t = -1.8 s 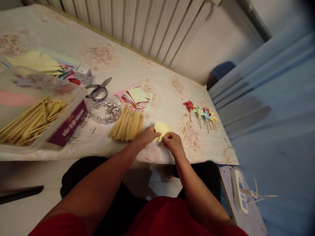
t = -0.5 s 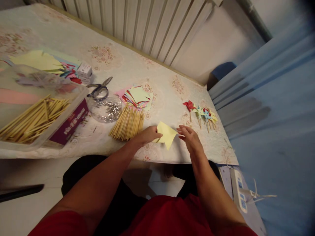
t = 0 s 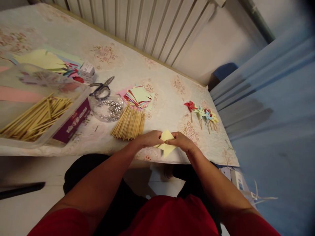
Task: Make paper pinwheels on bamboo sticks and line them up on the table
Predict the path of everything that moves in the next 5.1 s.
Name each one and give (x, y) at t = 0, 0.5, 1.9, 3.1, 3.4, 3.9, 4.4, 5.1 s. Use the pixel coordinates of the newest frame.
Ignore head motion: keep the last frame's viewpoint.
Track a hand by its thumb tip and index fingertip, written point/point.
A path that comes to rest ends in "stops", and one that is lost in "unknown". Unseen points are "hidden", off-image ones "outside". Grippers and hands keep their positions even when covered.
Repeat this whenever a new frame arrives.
yellow pinwheel paper: (166, 142) (167, 140) (163, 129) stops
left hand: (162, 144)/(166, 144) (166, 137)/(166, 138) unknown
right hand: (166, 143)/(165, 142) (167, 139)/(165, 137) (167, 132)/(166, 129) (165, 134)/(163, 135) stops

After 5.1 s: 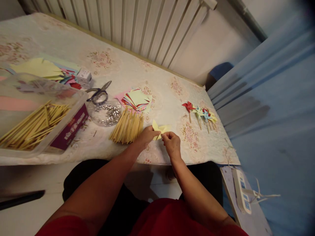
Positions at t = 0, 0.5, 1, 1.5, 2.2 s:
right hand: (163, 133)/(163, 137) (163, 133)/(163, 138) (163, 133)/(163, 138) (164, 134)/(164, 138) (172, 132)/(171, 133)

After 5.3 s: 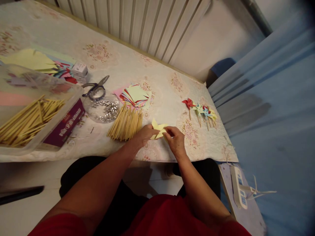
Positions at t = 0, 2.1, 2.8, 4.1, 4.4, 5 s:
right hand: (164, 132)/(164, 129) (168, 133)/(165, 133) (164, 133)/(163, 129) (174, 130)/(173, 129) (170, 130)/(172, 132) (169, 134)/(169, 135)

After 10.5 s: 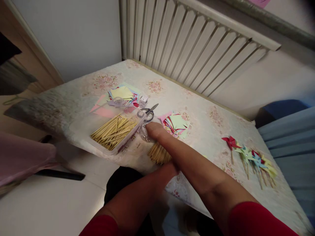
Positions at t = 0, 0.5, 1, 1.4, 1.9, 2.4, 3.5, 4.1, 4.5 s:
small metal pin: hidden hidden (184, 123) (206, 169) hidden hidden hidden hidden hidden
right hand: (149, 133)/(148, 131) (150, 132)/(148, 130) (187, 126)/(183, 124) (209, 170)/(206, 168) (209, 175)/(205, 174) (210, 176)/(206, 174) stops

